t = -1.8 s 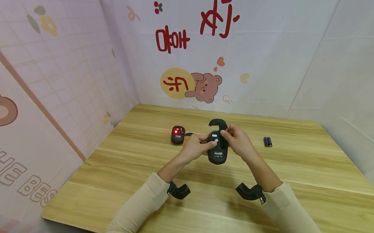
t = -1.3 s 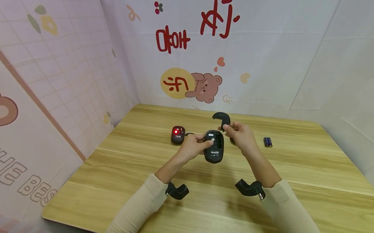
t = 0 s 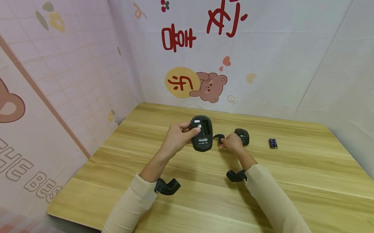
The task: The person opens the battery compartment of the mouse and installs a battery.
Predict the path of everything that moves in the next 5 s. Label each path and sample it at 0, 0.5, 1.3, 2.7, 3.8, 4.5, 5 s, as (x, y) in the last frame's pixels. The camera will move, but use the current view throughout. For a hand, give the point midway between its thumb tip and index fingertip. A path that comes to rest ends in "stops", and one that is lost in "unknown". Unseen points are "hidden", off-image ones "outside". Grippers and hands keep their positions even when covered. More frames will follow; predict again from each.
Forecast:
black mouse with white sticker: (202, 133) (201, 134) (205, 137) (216, 145) (217, 148) (220, 150) (220, 150)
blue AA battery: (271, 144) (271, 144) (271, 144) (271, 144) (270, 143) (263, 135) (257, 135)
left hand: (201, 127) (199, 128) (204, 130) (215, 140) (216, 140) (219, 142) (219, 143)
right hand: (223, 143) (226, 145) (227, 145) (269, 136) (271, 143) (264, 135) (258, 135)

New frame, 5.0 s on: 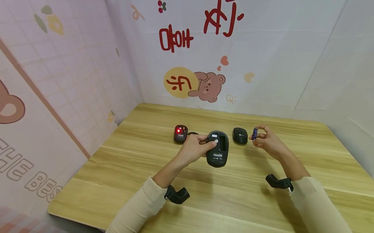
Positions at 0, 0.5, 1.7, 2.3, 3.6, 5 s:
blue AA battery: (255, 134) (243, 132) (227, 131) (224, 135) (222, 139) (223, 142)
right hand: (255, 134) (245, 129) (230, 128) (225, 131) (223, 138) (223, 140)

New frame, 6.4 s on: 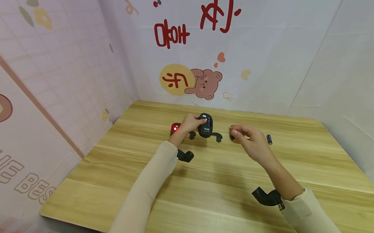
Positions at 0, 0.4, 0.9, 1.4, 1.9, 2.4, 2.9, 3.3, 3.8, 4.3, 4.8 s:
black mouse with white sticker: (205, 126) (205, 130) (205, 133) (207, 133) (203, 131) stops
blue AA battery: (209, 122) (207, 127) (206, 130) (207, 131) (207, 130) (206, 130) (206, 130) (206, 130) (206, 130) (206, 130) hidden
left hand: (206, 120) (203, 126) (204, 130) (203, 131) (205, 126) (226, 123) (238, 133) (238, 136) (233, 134) (232, 133) (231, 125)
right hand: (232, 132) (233, 134) (237, 134) (238, 133) (241, 125) (242, 124) (238, 131) (239, 134) (235, 132) (237, 133) (236, 127)

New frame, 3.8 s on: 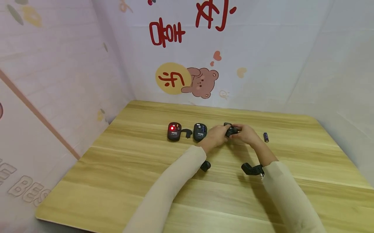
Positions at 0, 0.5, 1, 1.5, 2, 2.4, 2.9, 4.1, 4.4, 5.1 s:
black wireless mouse: (231, 130) (227, 132) (223, 131) (223, 134) (224, 138) (225, 140) (226, 142) (227, 142) stops
curved black battery cover: hidden hidden (228, 123) (227, 122) (227, 124) (227, 126) (228, 127) (231, 120) (231, 119) (233, 114)
left hand: (230, 132) (228, 131) (227, 124) (226, 127) (224, 129) stops
right hand: (232, 130) (234, 131) (233, 126) (231, 126) (231, 127) (229, 133) (230, 134) (232, 131) (232, 130) (235, 124)

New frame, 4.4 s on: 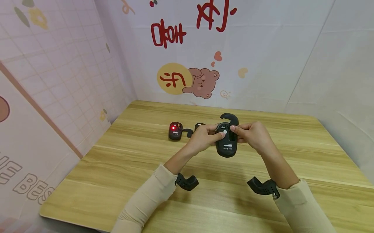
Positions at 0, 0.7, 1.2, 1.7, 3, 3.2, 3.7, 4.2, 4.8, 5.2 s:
black wireless mouse: (227, 140) (228, 140) (226, 140) (222, 136) (217, 133) (217, 134) stops
curved black battery cover: (231, 118) (234, 114) (242, 108) (252, 109) (249, 137) stops
left hand: (225, 130) (226, 130) (224, 130) (220, 127) (215, 124) (215, 125) stops
right hand: (232, 129) (235, 123) (242, 117) (254, 116) (253, 143) (254, 143) (254, 144) (267, 128) (268, 136) (268, 136)

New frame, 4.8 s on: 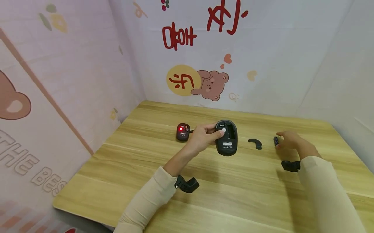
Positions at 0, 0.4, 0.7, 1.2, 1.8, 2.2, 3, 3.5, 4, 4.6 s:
blue AA battery: (276, 141) (277, 140) (278, 137) (269, 137) (256, 131) (252, 129) (245, 127) (238, 129) (237, 131) (237, 133)
right hand: (277, 141) (277, 141) (278, 139) (270, 138) (257, 131) (252, 127) (245, 125) (239, 127) (238, 128) (238, 130)

